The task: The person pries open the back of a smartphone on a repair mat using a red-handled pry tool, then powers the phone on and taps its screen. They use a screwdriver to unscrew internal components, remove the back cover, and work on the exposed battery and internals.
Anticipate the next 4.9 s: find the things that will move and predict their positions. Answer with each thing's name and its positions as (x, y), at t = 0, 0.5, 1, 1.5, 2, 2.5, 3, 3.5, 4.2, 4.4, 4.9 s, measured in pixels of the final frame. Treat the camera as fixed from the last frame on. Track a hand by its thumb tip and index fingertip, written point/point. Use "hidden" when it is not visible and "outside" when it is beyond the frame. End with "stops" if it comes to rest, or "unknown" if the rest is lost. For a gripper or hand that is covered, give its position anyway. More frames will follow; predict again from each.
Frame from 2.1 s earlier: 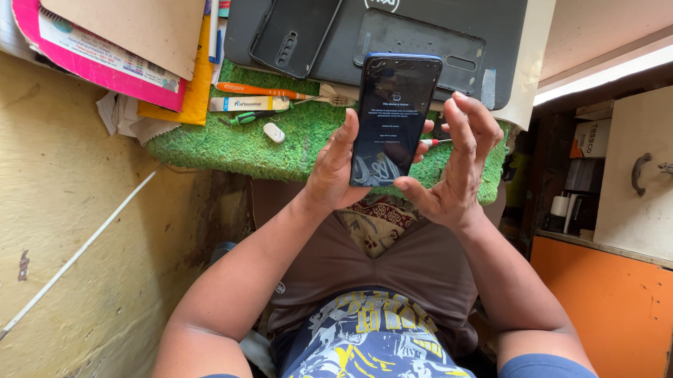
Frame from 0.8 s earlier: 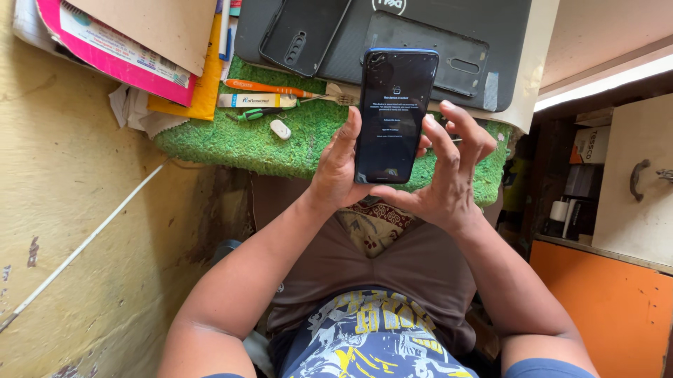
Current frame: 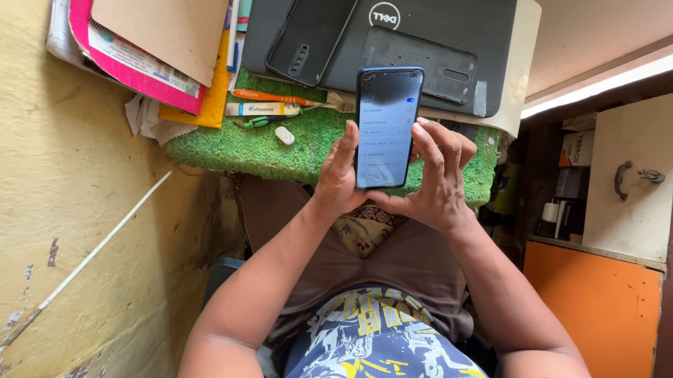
right hand: (365, 192)/(418, 128) (366, 192)/(413, 131) (364, 194)/(430, 128) (366, 197)/(398, 143) (373, 194)/(421, 130) (373, 194)/(420, 127) (371, 193)/(421, 126) (375, 187)/(435, 114) (370, 198)/(410, 121) (359, 204)/(387, 128) (375, 189)/(444, 112)

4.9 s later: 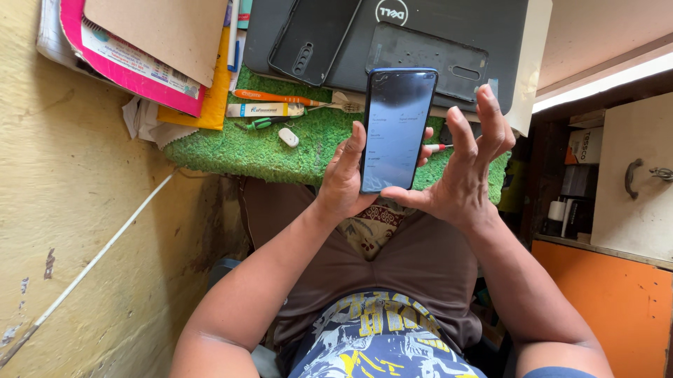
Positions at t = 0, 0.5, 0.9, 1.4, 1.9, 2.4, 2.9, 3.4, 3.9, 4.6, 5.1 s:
blue smartphone: (396, 130) (396, 131) (395, 131) (398, 132) (397, 132) (398, 133) (395, 131) (391, 126) (392, 125) (390, 124) (382, 121)
left hand: (352, 126)/(412, 119) (352, 124)/(407, 121) (350, 126)/(412, 121) (352, 128)/(412, 123) (351, 128)/(411, 122) (354, 126)/(412, 123) (351, 122)/(412, 126) (348, 118)/(408, 113) (347, 118)/(409, 112) (348, 117)/(408, 111) (338, 115)/(403, 108)
right hand: (380, 191)/(452, 111) (381, 199)/(416, 126) (396, 186)/(444, 103) (395, 179)/(485, 91) (386, 179)/(460, 91) (381, 181)/(450, 90) (434, 147)/(546, 69) (464, 120)/(504, 78) (439, 132)/(460, 99) (450, 126)/(475, 97) (459, 119)/(473, 96)

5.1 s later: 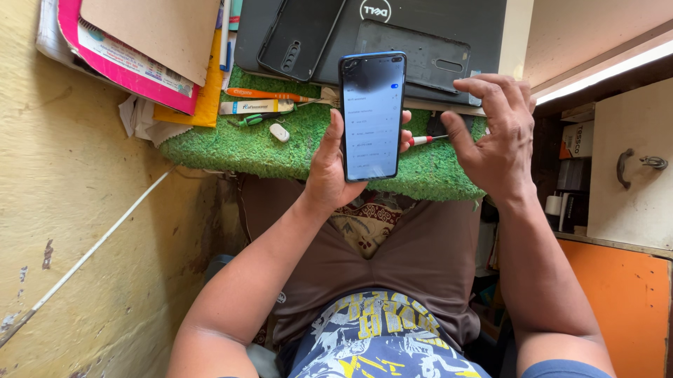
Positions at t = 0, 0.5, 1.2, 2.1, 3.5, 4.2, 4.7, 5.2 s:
blue smartphone: (372, 117) (374, 116) (376, 118) (377, 119) (375, 119) (374, 118) (375, 117) (364, 97)
red precision screwdriver with white cap: (429, 139) (429, 139) (429, 139) (429, 139) (429, 139) (429, 139) (429, 139) (410, 143)
left hand: (328, 111)/(393, 103) (331, 112)/(394, 105) (332, 113)/(394, 106) (334, 115)/(392, 108) (331, 114)/(395, 110) (329, 112)/(396, 109) (330, 111)/(396, 108) (336, 124)/(361, 84)
right hand: (448, 114)/(461, 91) (467, 103)/(464, 93) (438, 120)/(444, 105) (401, 167)/(404, 137) (396, 191)/(388, 174) (394, 192)/(385, 182) (409, 182)/(396, 171) (413, 150)/(413, 130)

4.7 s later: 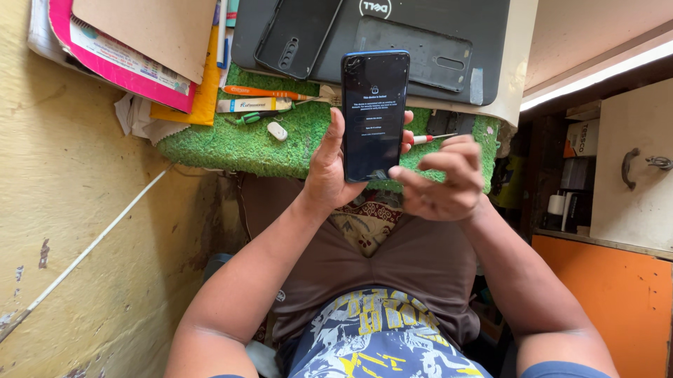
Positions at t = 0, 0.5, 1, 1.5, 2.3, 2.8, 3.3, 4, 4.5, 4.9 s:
blue smartphone: (374, 116) (363, 95) (364, 92) (363, 132) (385, 146) (386, 145) stops
red precision screwdriver with white cap: (429, 138) (410, 141) (449, 112) (459, 127) (464, 122) (450, 102) (366, 90) (366, 92) (366, 92) (348, 104)
left hand: (329, 109)/(396, 106) (334, 123)/(361, 82) (350, 128)/(366, 83) (359, 169)/(380, 85) (385, 181)/(408, 103) (347, 177)/(339, 111) (351, 177)/(338, 137) (354, 178)/(341, 139) (355, 177)/(340, 140) (356, 176)/(339, 131)
right hand: (409, 181)/(396, 171) (413, 149)/(414, 129) (451, 114)/(457, 107) (461, 133)/(456, 120) (453, 116)/(450, 100) (461, 105)/(478, 64) (364, 90)/(369, 54) (362, 90)/(366, 52) (359, 92)/(363, 52) (336, 116)/(329, 78)

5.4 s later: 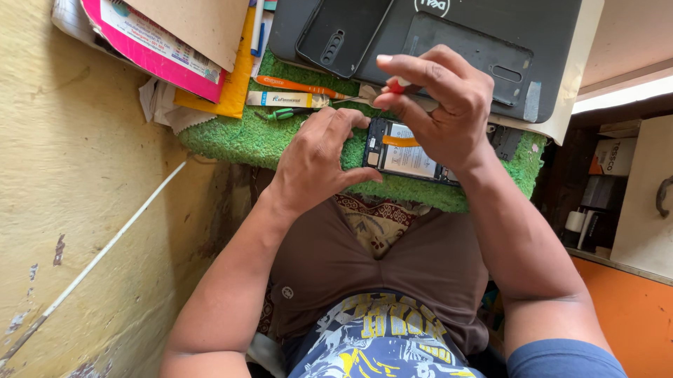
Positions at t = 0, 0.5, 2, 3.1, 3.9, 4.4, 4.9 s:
red precision screwdriver with white cap: (393, 92) (396, 91) (398, 87) (432, 64) (399, 96) (396, 98) (382, 124)
left hand: (381, 181)/(360, 121) (383, 180)/(361, 118) (372, 137)/(369, 116) (365, 106)/(364, 111) (345, 130)/(341, 132) (363, 158)/(352, 157) (380, 172)/(357, 151)
right hand: (375, 95)/(380, 57) (381, 94)/(383, 54) (382, 90)/(390, 43) (421, 59)/(448, 19) (382, 104)/(388, 54) (377, 105)/(381, 61) (370, 135)/(369, 100)

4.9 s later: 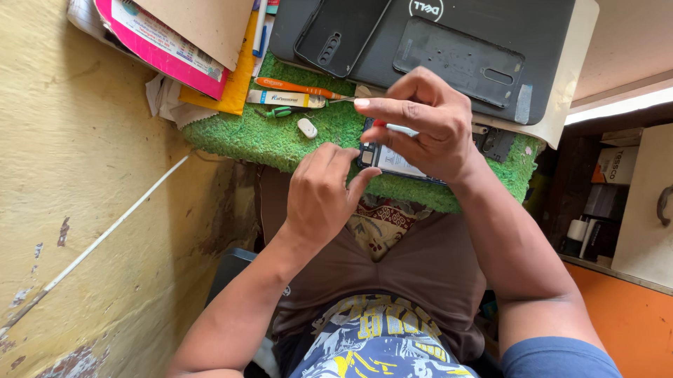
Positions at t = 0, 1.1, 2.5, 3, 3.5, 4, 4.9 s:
red precision screwdriver with white cap: (379, 124) (376, 115) (380, 104) (396, 92) (403, 89) (397, 94) (381, 113)
left hand: (377, 173)/(356, 152) (359, 139)/(355, 133) (365, 136)/(355, 124) (362, 140)/(352, 131) (341, 126)/(332, 125) (342, 129)/(338, 127) (356, 159)/(348, 147)
right hand: (367, 135)/(365, 100) (377, 118)/(365, 83) (374, 107)/(370, 68) (387, 88)/(389, 59) (396, 77)/(402, 48) (388, 85)/(392, 56) (366, 117)/(362, 89)

